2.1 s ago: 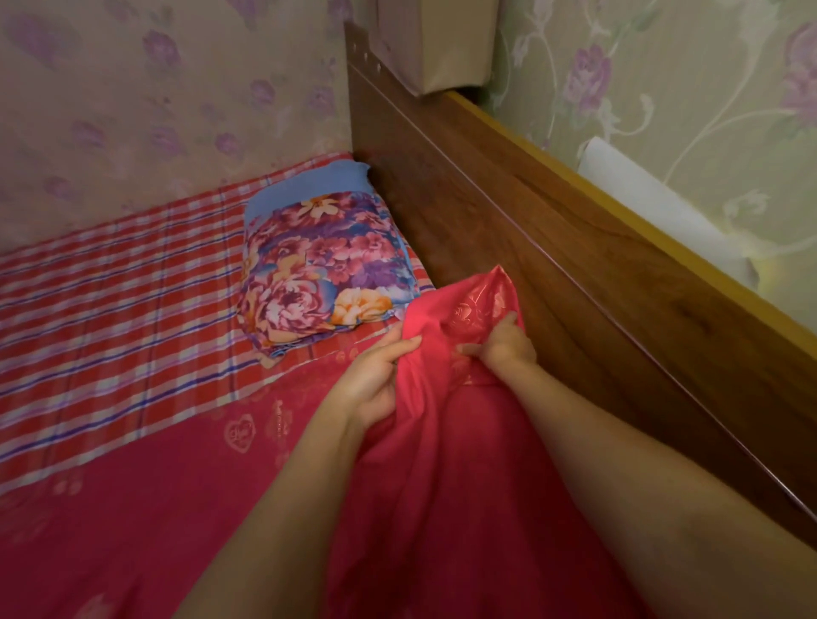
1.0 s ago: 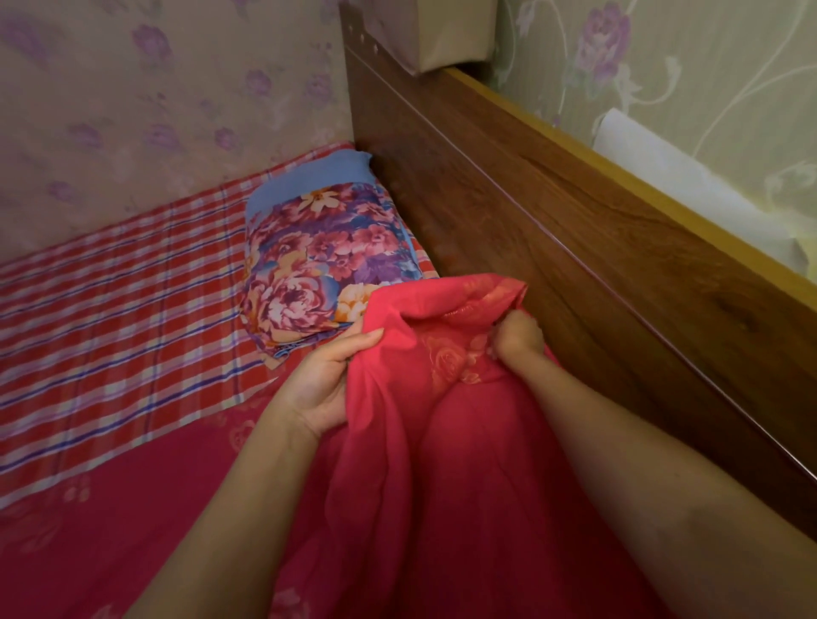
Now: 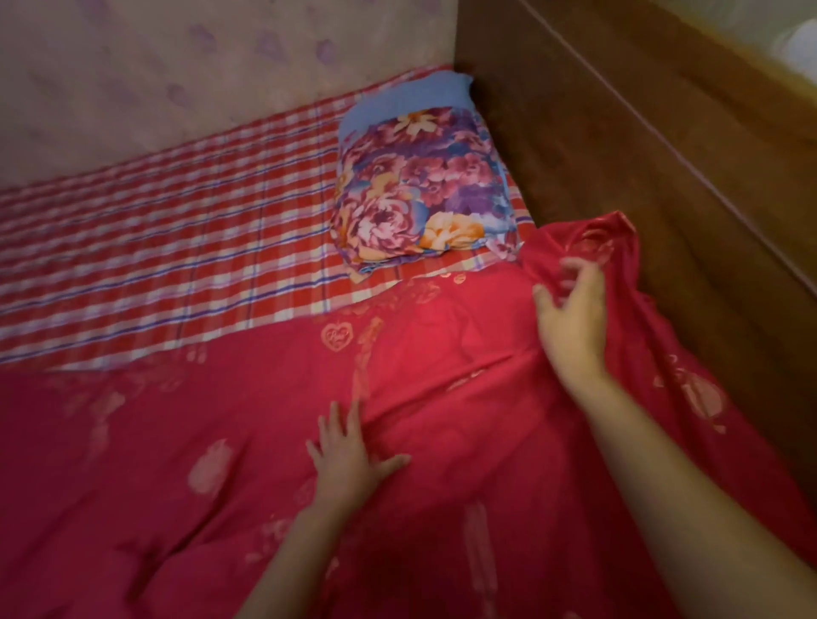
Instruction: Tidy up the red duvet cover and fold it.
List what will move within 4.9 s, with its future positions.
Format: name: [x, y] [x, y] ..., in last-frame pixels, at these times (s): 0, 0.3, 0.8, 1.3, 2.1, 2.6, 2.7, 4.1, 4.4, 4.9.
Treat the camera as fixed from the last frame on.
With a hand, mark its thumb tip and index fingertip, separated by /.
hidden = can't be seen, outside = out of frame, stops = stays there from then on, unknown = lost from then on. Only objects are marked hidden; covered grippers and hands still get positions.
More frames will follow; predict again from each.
red duvet cover with gold pattern: [408, 472] [335, 520] outside outside outside outside outside outside outside outside
left hand: [402, 457]/[342, 404] [360, 587]/[320, 545] outside outside outside outside outside outside outside outside
right hand: [527, 300]/[540, 283] [399, 532]/[387, 486] [362, 591]/[386, 572] outside outside outside outside outside outside outside

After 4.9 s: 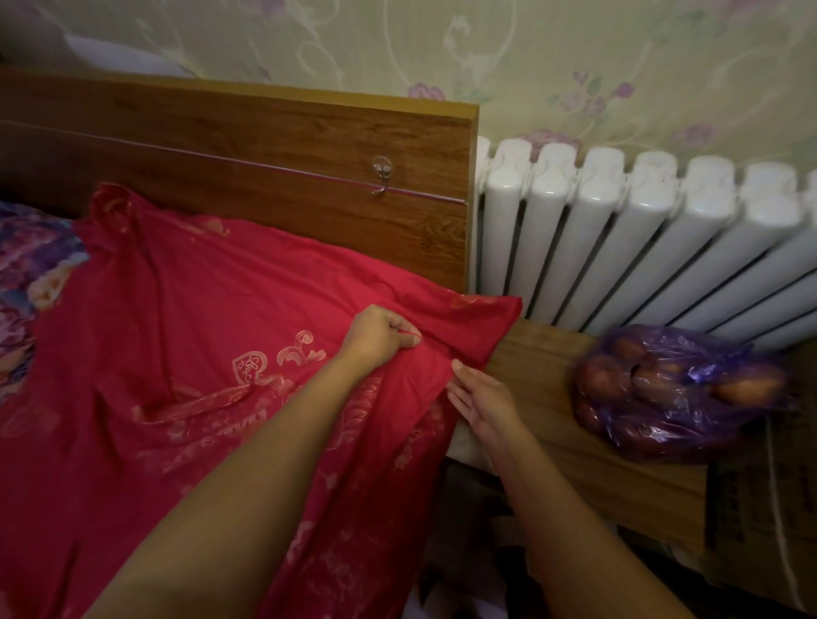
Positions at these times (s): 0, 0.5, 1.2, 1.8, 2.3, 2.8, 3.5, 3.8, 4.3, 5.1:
red duvet cover with gold pattern: [153, 447] [165, 434] [223, 361] [220, 361] [207, 381] [180, 391] [198, 418] [202, 467] [199, 583] [203, 596]
left hand: [417, 340]/[418, 335] [427, 354]/[414, 348] [430, 271]/[416, 286] [407, 307]/[396, 306] [392, 297]/[390, 294] [453, 294]/[448, 282] [515, 251]/[508, 276] [530, 329]/[555, 340] [502, 371]/[525, 373] [566, 380]/[564, 386]
right hand: [450, 365]/[450, 367] [478, 349]/[477, 350] [525, 354]/[523, 356] [509, 300]/[514, 308] [549, 326]/[552, 325] [614, 317]/[623, 311] [610, 236]/[617, 223] [607, 241]/[619, 230] [608, 232]/[620, 220] [582, 270]/[584, 282]

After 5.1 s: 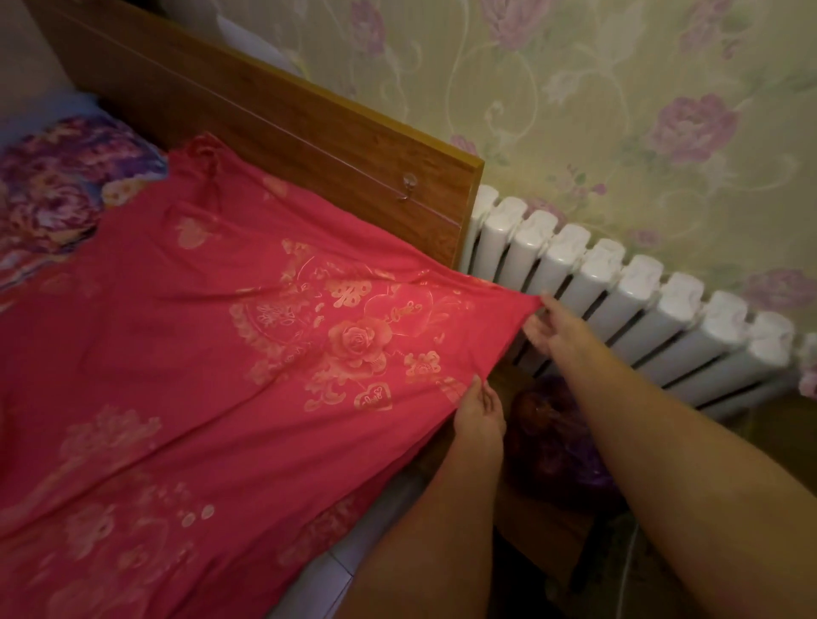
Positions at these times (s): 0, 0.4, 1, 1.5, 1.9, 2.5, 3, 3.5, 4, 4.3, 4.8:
red duvet cover with gold pattern: [172, 421] [165, 426] [142, 452] [144, 448] [143, 454] [144, 452] [144, 450] [146, 445] stops
left hand: [487, 378]/[484, 380] [471, 379]/[476, 380] [351, 465]/[357, 472] [326, 478]/[342, 472] [325, 482]/[339, 467] [339, 475]/[343, 468] [346, 477]/[345, 475] [363, 494]/[361, 491] [350, 489]/[350, 491] [338, 484]/[349, 479] [341, 477]/[345, 477]
right hand: [525, 302]/[523, 310] [489, 357]/[495, 358] [491, 351]/[496, 349] [489, 346]/[494, 344] [488, 344]/[493, 342] [487, 344]/[493, 342] [487, 345]/[493, 341] [490, 345]/[496, 342] [488, 345]/[494, 342] [489, 345]/[495, 343] [486, 340]/[492, 338]

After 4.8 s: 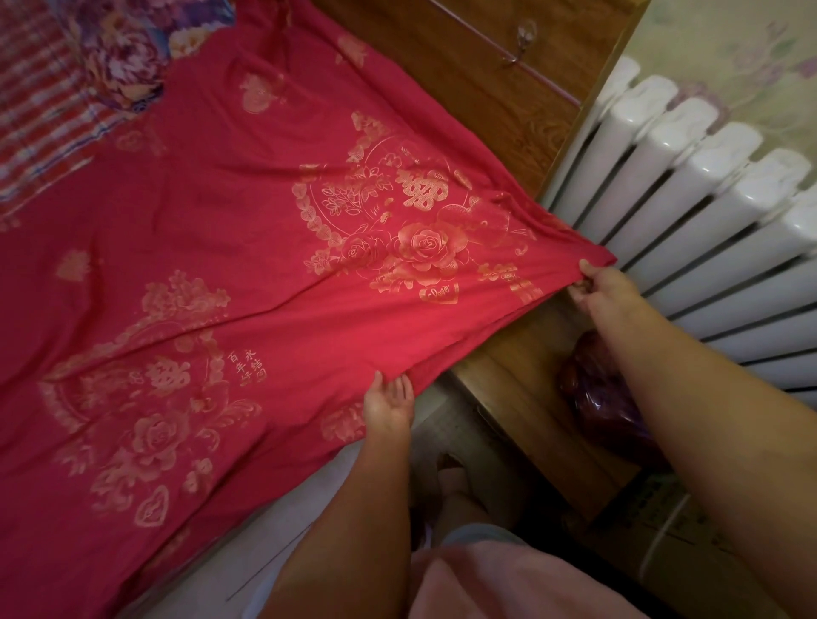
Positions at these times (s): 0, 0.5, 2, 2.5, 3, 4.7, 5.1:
red duvet cover with gold pattern: [211, 310] [215, 312] [186, 334] [171, 349] [161, 357] [69, 434] [99, 416]
left hand: [387, 377]/[392, 378] [402, 402]/[403, 397] [305, 422]/[327, 418] [345, 447]/[339, 443] [333, 449]/[338, 444] outside unknown
right hand: [572, 265]/[581, 263] [568, 258]/[571, 255] [433, 375]/[433, 375] [411, 372]/[410, 370] [327, 440]/[331, 430] [183, 533]/[220, 506] unknown

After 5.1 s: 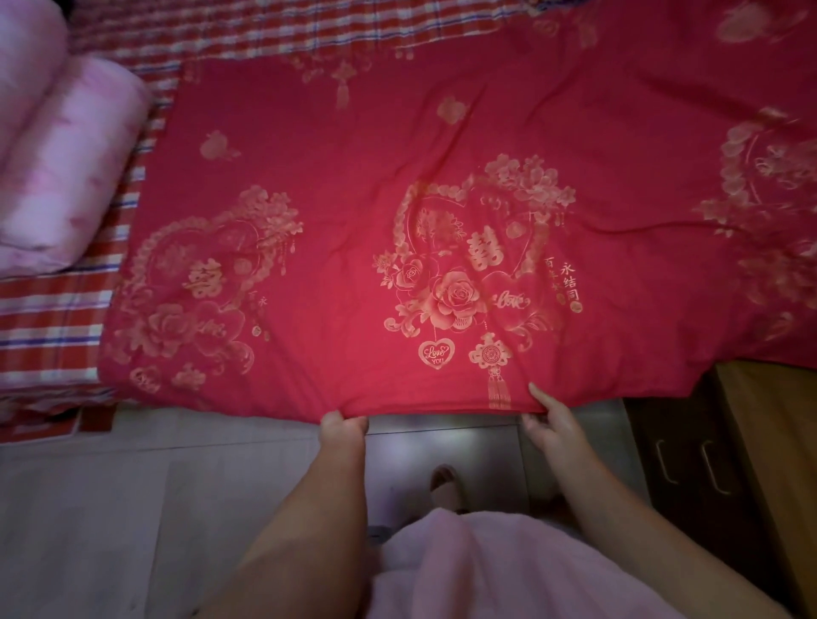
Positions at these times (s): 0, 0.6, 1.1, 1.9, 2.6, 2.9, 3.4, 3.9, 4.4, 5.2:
red duvet cover with gold pattern: [475, 224] [479, 227] [533, 204] [632, 164] [635, 113] [634, 102] [654, 107] [656, 109] [685, 84] [752, 26]

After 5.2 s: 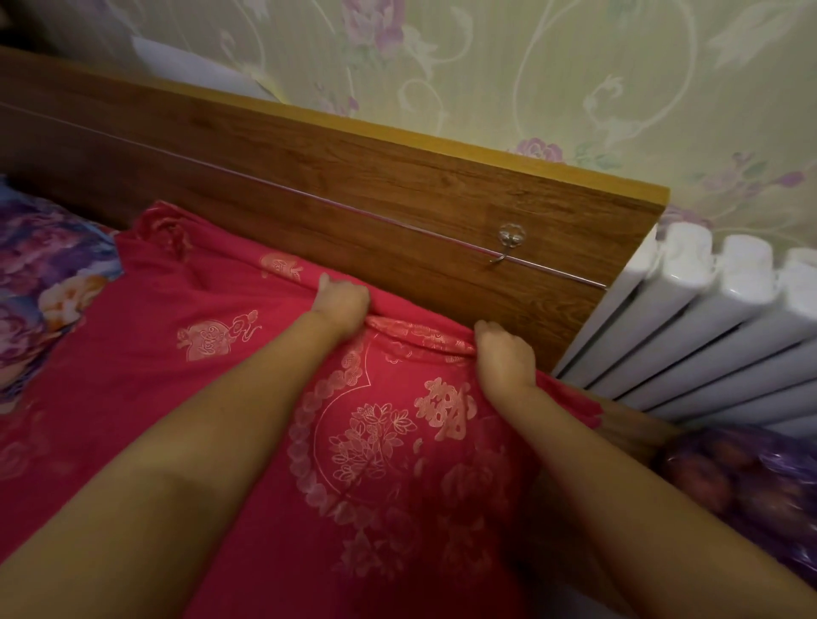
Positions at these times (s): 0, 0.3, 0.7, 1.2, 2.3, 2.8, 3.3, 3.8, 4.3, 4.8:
red duvet cover with gold pattern: [153, 428] [126, 433] [223, 527] [192, 480] [187, 388] [148, 359] [129, 351] [147, 383] [155, 373] [77, 442]
left hand: [357, 311]/[364, 307] [346, 302]/[346, 297] [300, 346]/[262, 318] [240, 307]/[249, 267] [168, 237]/[125, 226] [86, 154]/[100, 162] [106, 158]/[95, 165] [110, 234]/[126, 231] [122, 203]/[78, 209] [183, 230]/[184, 234]
right hand: [492, 339]/[480, 336] [489, 342]/[481, 337] [366, 336]/[377, 330] [277, 291]/[256, 283] [193, 269]/[208, 245] [177, 259]/[203, 233] [143, 222]/[118, 203] [114, 246]/[129, 240] [109, 133]/[119, 139] [235, 299]/[224, 264]

